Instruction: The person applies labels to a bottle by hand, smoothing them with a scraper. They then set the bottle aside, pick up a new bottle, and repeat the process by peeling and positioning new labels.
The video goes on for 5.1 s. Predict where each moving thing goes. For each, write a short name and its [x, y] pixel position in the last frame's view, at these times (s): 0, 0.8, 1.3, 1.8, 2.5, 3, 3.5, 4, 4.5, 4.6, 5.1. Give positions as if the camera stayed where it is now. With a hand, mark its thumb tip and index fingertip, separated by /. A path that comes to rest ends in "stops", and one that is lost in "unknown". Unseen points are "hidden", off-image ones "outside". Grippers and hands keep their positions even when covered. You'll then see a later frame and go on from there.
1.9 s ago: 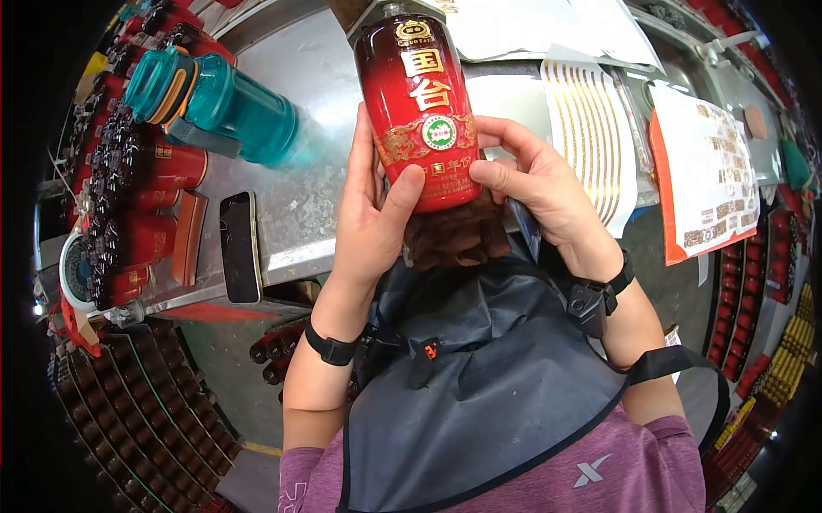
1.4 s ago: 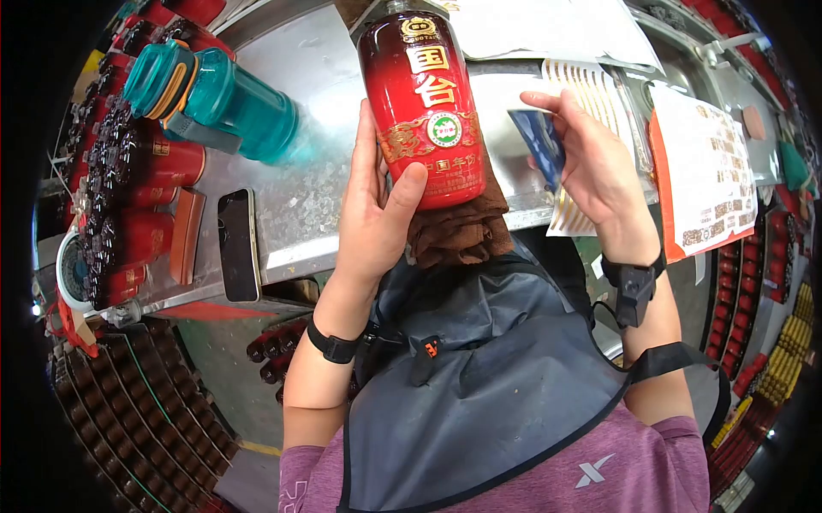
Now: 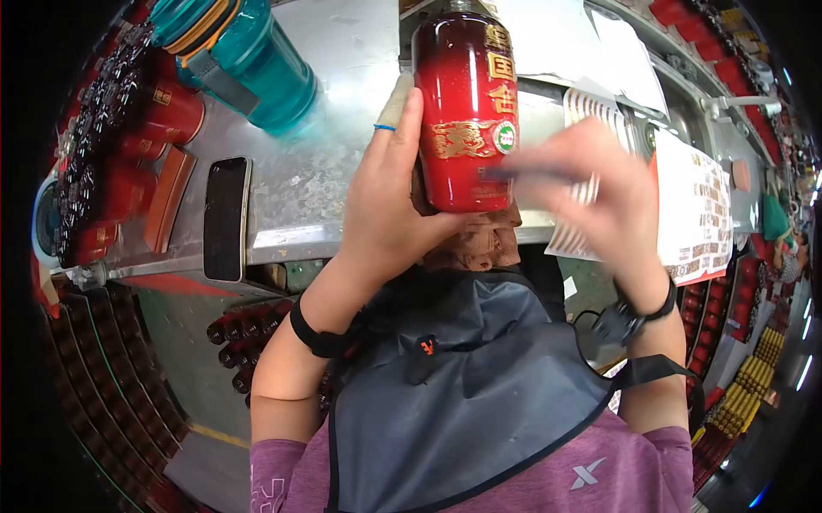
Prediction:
blue scraper card: [527, 173] [577, 150] [655, 205] [656, 169] [636, 157] [627, 277] [552, 278] [567, 259] [558, 255] stops
thin gold label strip: hidden hidden hidden hidden hidden [557, 229] [486, 262] [477, 206] [472, 203] stops
left hand: [472, 205]/[415, 85] [464, 205]/[411, 101] [426, 244]/[445, 215] [371, 222]/[375, 175] [359, 230]/[361, 190] [486, 302]/[500, 234] [464, 264]/[460, 252] [433, 208]/[426, 205] stops
right hand: [536, 192]/[520, 162] [560, 153]/[560, 133] [671, 190]/[659, 174] [639, 132]/[639, 130] [622, 126]/[624, 125] [591, 246]/[579, 220] [501, 268]/[499, 226] [514, 211]/[525, 218] [506, 203]/[516, 212] stops

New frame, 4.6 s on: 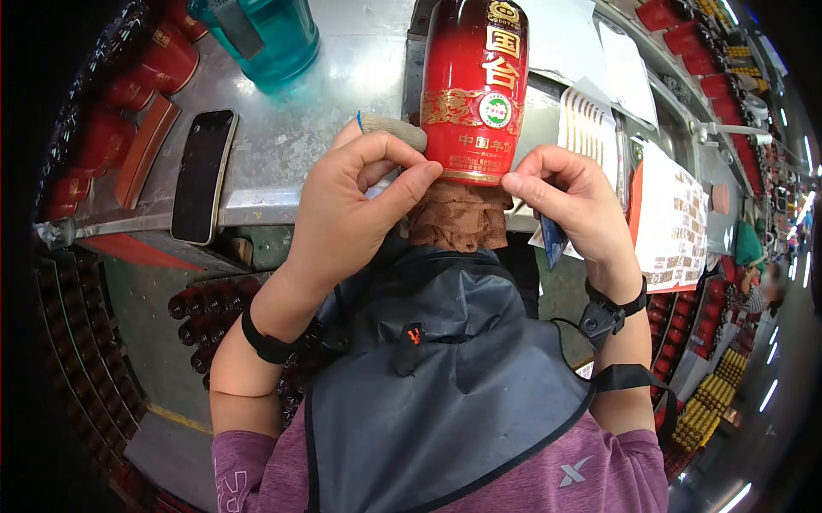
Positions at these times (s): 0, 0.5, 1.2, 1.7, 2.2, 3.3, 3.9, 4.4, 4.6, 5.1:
red liquor bottle: [474, 87] [474, 87] [474, 87] [474, 87] [474, 87] [457, 90] [454, 86] [453, 93] [439, 90] [463, 91]
blue scraper card: [552, 239] [548, 235] [546, 233] [545, 235] [544, 234] [545, 222] stops
left hand: [430, 175]/[425, 171] [431, 171]/[422, 173] [430, 170]/[423, 168] [429, 169]/[421, 167] [427, 170]/[421, 168] [452, 189]/[407, 107] [459, 186]/[403, 96] [411, 162]/[400, 115] [442, 217]/[454, 154] [445, 175]/[406, 104]

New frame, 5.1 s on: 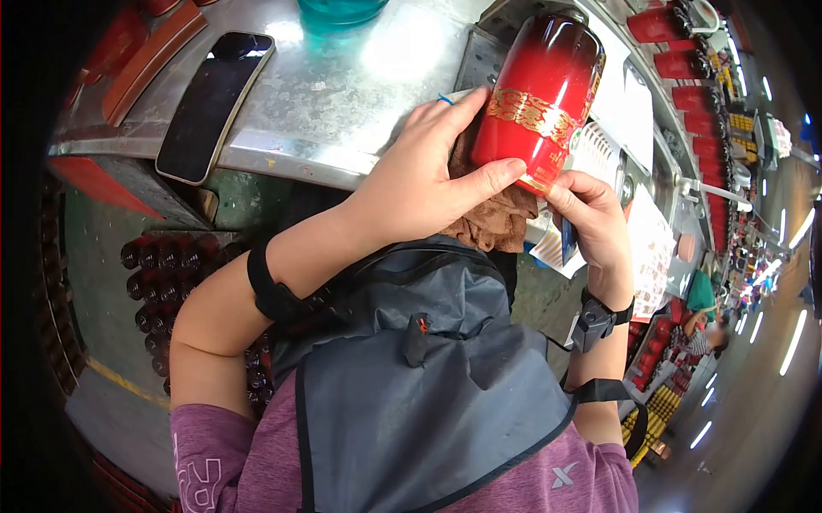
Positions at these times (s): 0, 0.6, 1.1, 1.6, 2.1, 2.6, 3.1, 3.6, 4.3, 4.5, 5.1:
blue scraper card: [566, 240] [567, 238] [566, 237] [565, 238] [567, 239] [566, 240] [568, 243] [589, 260] [576, 251] [570, 248] [567, 245]
thin gold label strip: [532, 185] [518, 176] [506, 169] [533, 184] [529, 184] [532, 188] [528, 186] [523, 183] [512, 178] [511, 178] [534, 187]
left hand: [506, 174]/[478, 94] [499, 221]/[532, 184] [477, 239]/[512, 207] [458, 231]/[505, 193] [462, 219]/[504, 203] [481, 224]/[521, 206] [520, 206]/[571, 182] [513, 179]/[543, 94] [500, 173]/[510, 91] [496, 175]/[513, 95] [488, 219]/[532, 212]
right hand: [547, 188]/[542, 193] [547, 189]/[541, 192] [547, 189]/[542, 193] [548, 188]/[541, 193] [545, 187]/[536, 196] [543, 189]/[533, 196] [547, 189]/[535, 199] [564, 204]/[560, 213] [552, 193]/[547, 203] [547, 194]/[544, 202] [546, 189]/[536, 202]

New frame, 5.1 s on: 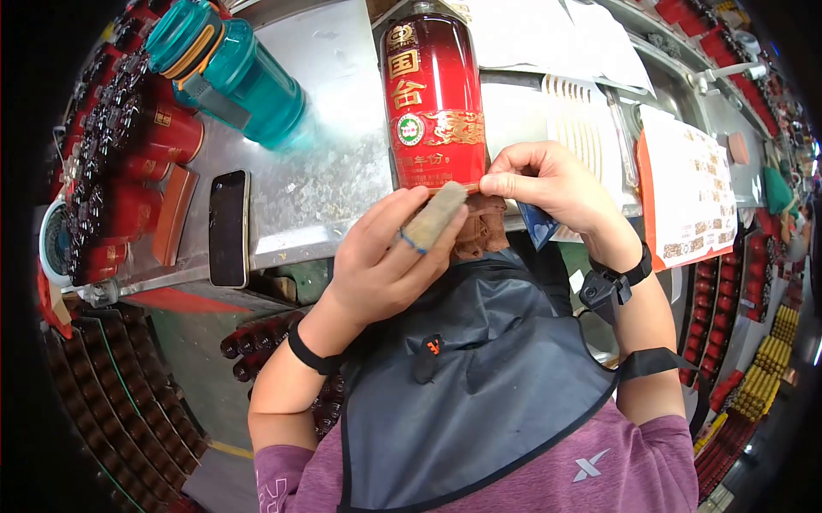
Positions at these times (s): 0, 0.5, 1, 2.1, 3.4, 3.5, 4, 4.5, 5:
blue scraper card: [537, 223] [538, 230] [546, 227] [555, 233] [540, 224] [539, 224] [538, 224] [559, 239] [551, 232]
thin gold label strip: [467, 187] [449, 191] [449, 191] [452, 191] [451, 190] [452, 190] [457, 190] [462, 190] [455, 190]
left hand: [437, 236]/[464, 214] [453, 192]/[430, 117] [431, 203]/[391, 136] [438, 196]/[418, 124] [450, 231]/[477, 207] [455, 230]/[485, 207] [462, 228]/[486, 203] [441, 193]/[434, 124] [440, 195]/[412, 125]
right hand: [481, 182]/[489, 196] [484, 189]/[494, 195] [491, 185]/[503, 192] [499, 187]/[509, 195] [486, 179]/[495, 190] [486, 178]/[494, 189] [485, 179]/[493, 189] [508, 190]/[514, 195] [498, 183]/[502, 189]

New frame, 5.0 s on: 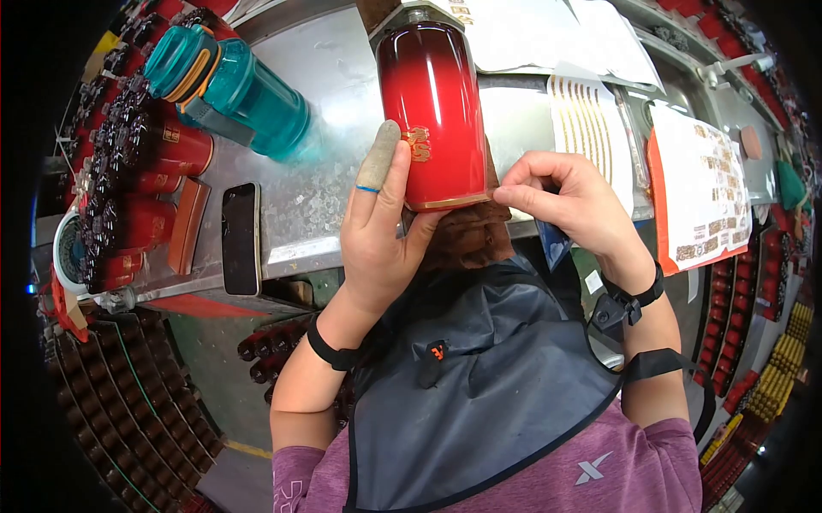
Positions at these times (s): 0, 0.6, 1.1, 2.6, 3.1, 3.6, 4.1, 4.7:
blue scraper card: [554, 242] [542, 239] [543, 235] [544, 239] [545, 242] [544, 233] [536, 208] [518, 220]
left hand: [442, 206]/[408, 139] [435, 206]/[399, 145] [451, 241]/[481, 221] [444, 206]/[402, 143] [437, 205]/[395, 145] [430, 212]/[391, 152] [454, 208]/[407, 137] [449, 240]/[460, 209]
right hand: [498, 194]/[504, 199] [489, 193]/[499, 202] [490, 192]/[494, 198] [491, 194]/[494, 197] [489, 198]/[497, 202] [497, 173]/[481, 166] [534, 160]/[507, 159] [515, 216]/[512, 186]

